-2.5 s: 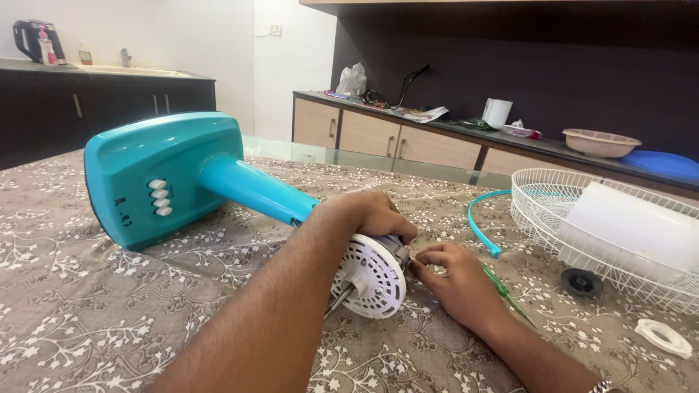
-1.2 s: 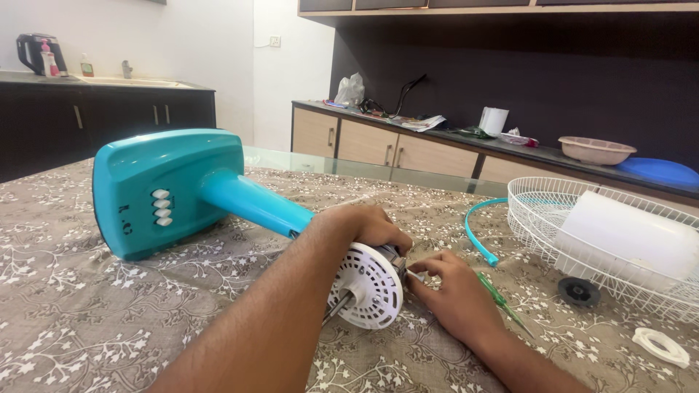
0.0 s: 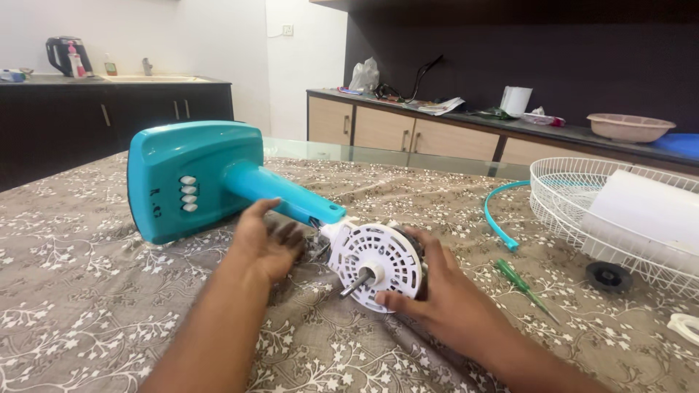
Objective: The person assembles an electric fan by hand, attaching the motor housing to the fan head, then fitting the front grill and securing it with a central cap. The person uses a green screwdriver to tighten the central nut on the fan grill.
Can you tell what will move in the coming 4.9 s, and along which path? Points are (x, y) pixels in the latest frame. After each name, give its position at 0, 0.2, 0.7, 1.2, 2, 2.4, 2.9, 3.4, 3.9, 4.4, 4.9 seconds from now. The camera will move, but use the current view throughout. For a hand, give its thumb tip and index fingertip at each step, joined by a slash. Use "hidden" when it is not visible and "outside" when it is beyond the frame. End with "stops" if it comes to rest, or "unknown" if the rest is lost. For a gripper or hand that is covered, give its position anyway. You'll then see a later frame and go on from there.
teal fan body with motor: (253, 183) (256, 183) (250, 186) (257, 192) (247, 214) (246, 217) (244, 217) (244, 214) (244, 208) stops
white plastic motor housing: (647, 218) (647, 218) (647, 218) (647, 218) (647, 218) (647, 218) (647, 218) (656, 218) (676, 226) (677, 181) (529, 152)
left hand: (276, 196)/(280, 212) (292, 193)/(304, 203) (296, 179)/(301, 193) (313, 167)/(309, 187) (319, 220)/(290, 229) (400, 282)/(406, 204) (383, 270)/(394, 211) (386, 276)/(396, 216) (377, 275)/(391, 217) (410, 221)/(388, 150) (487, 170)/(442, 105)
right hand: (377, 294)/(409, 234) (381, 277)/(399, 233) (415, 245)/(422, 233) (454, 187)/(455, 173) (440, 226)/(437, 216) (449, 228)/(450, 220) (651, 182)/(667, 191) (662, 222)/(686, 228) (692, 205)/outside outside/(680, 154) (609, 120)/(527, 150)

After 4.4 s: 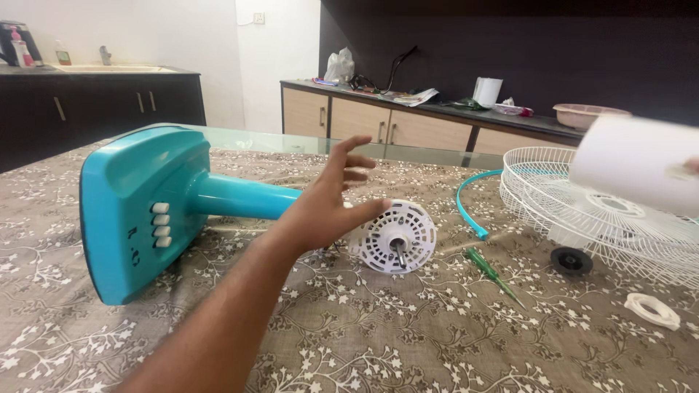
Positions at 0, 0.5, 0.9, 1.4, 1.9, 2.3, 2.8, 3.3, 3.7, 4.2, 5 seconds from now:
teal fan body with motor: (221, 196) (221, 196) (221, 196) (221, 196) (221, 196) (221, 196) (221, 196) (221, 196) (227, 190) (224, 190) (238, 147)
white plastic motor housing: (639, 160) (501, 130) (467, 123) (472, 168) (471, 177) (450, 162) (496, 155) (516, 170) (492, 193) (484, 206) (453, 204)
left hand: (389, 208)/(368, 137) (464, 156)/(421, 91) (441, 123)/(418, 137) (304, 183)/(272, 217) (310, 194)/(265, 218) (420, 206)/(428, 180) (445, 131)/(446, 136) (325, 202)/(287, 241) (318, 180)/(312, 205) (311, 176)/(305, 192) (300, 149)/(328, 160)
right hand: (662, 137)/(644, 142) (580, 106)/(503, 136) (491, 163)/(538, 111) (524, 170)/(485, 166) (529, 173)/(495, 175) (520, 160)/(459, 170) (535, 177)/(520, 139) (575, 177)/(528, 173) (546, 183)/(518, 189) (520, 184)/(513, 192) (505, 188)/(466, 197)

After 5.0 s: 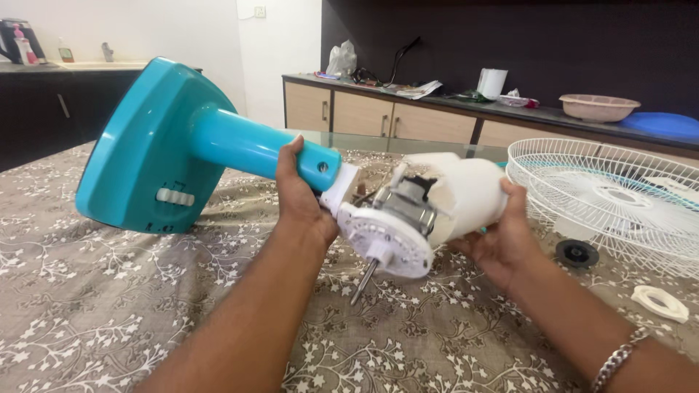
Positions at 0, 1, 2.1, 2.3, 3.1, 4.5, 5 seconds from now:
teal fan body with motor: (232, 140) (234, 144) (227, 152) (230, 150) (239, 141) (211, 187) (198, 197)
white plastic motor housing: (453, 196) (411, 211) (408, 210) (410, 210) (411, 210) (410, 219) (396, 228)
left hand: (297, 142)/(326, 153) (298, 142)/(322, 158) (293, 143)/(311, 168) (293, 141)/(312, 166) (303, 136)/(331, 159) (305, 159)/(331, 180) (313, 183)/(316, 217)
right hand: (506, 181)/(466, 190) (446, 179)/(407, 197) (438, 184)/(398, 199) (437, 184)/(398, 196) (438, 182)/(417, 174) (410, 237)/(421, 177) (399, 245)/(420, 180)

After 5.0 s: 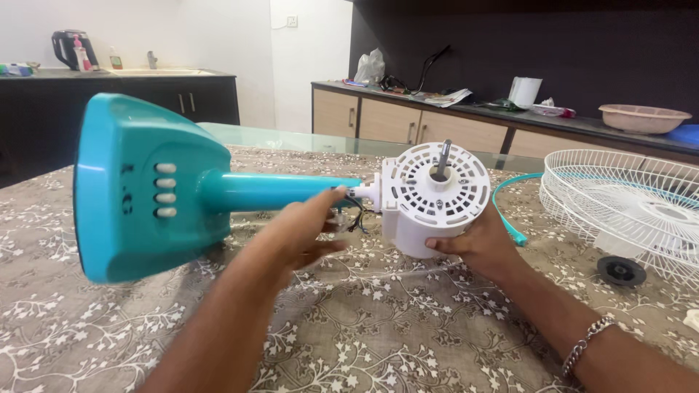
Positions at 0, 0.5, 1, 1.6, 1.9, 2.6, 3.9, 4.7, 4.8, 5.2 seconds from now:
teal fan body with motor: (235, 192) (237, 191) (225, 207) (233, 207) (226, 208) (230, 210) (227, 208) (227, 210) (228, 207) (216, 202)
white plastic motor housing: (424, 230) (422, 235) (426, 230) (422, 228) (422, 232) (418, 237) (425, 231) (418, 219) (419, 216) (417, 197)
left hand: (343, 183)/(344, 217) (402, 234)/(394, 159) (406, 217)/(391, 161) (392, 213)/(384, 163) (391, 217)/(382, 164) (446, 224)/(437, 154) (398, 215)/(380, 173) (395, 192)/(366, 160) (395, 191)/(366, 158) (391, 168)/(373, 142)
right hand: (426, 247)/(449, 183) (426, 245)/(444, 192) (435, 232)/(462, 184) (425, 217)/(465, 158) (426, 224)/(452, 172) (425, 233)/(450, 177) (418, 227)/(460, 169) (416, 226)/(461, 146) (416, 223)/(458, 147) (414, 202)/(454, 138)

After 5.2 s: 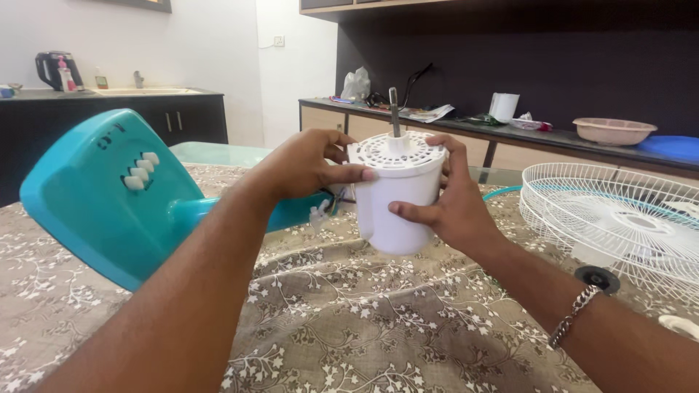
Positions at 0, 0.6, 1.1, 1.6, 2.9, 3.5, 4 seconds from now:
teal fan body with motor: (192, 216) (207, 213) (216, 216) (212, 225) (186, 222) (179, 219) (196, 225)
white plastic motor housing: (398, 207) (394, 227) (392, 228) (391, 234) (400, 237) stops
left hand: (370, 180)/(353, 153) (392, 193)/(367, 170) (405, 211)/(386, 159) (407, 205)/(378, 160) (364, 170)/(357, 186) (361, 179)/(355, 186) (377, 214)/(357, 175)
right hand: (395, 213)/(432, 149) (393, 239)/(433, 169) (392, 240)/(423, 163) (394, 245)/(407, 164) (396, 261)/(424, 183) (395, 260)/(425, 191) (391, 260)/(422, 191)

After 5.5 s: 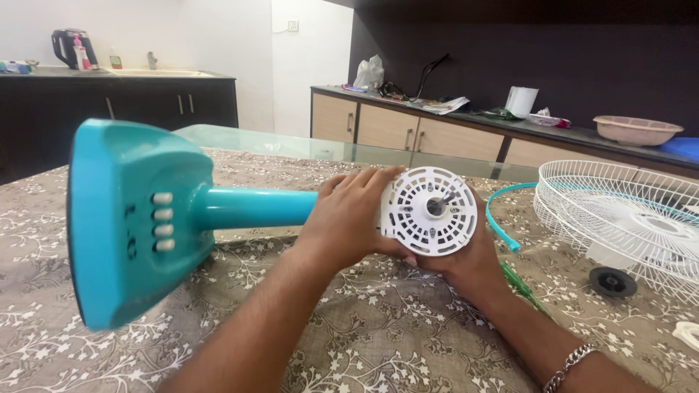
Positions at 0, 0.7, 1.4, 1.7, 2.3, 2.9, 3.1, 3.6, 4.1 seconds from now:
teal fan body with motor: (229, 207) (235, 202) (235, 207) (233, 206) (235, 206) (235, 205) (237, 197) (244, 197) (242, 196)
white plastic motor housing: (430, 224) (428, 220) (431, 216) (427, 219) (428, 217) (421, 219) (420, 212) (421, 215) (417, 227)
white wire fan grill: (654, 221) (654, 221) (654, 221) (654, 221) (654, 221) (662, 194) (679, 111) (541, 79) (459, 172)
left hand: (413, 270)/(401, 164) (400, 254)/(388, 171) (407, 245)/(380, 167) (399, 245)/(382, 176) (402, 248)/(382, 181) (403, 255)/(387, 179) (405, 246)/(383, 168) (413, 225)/(387, 155) (384, 194)/(380, 173)
right hand: (410, 260)/(455, 184) (407, 254)/(458, 181) (421, 249)/(448, 193) (421, 255)/(436, 216) (560, 213)/(619, 188) (651, 227)/(648, 212) outside (608, 243)/(599, 235) (578, 367)/(567, 348)

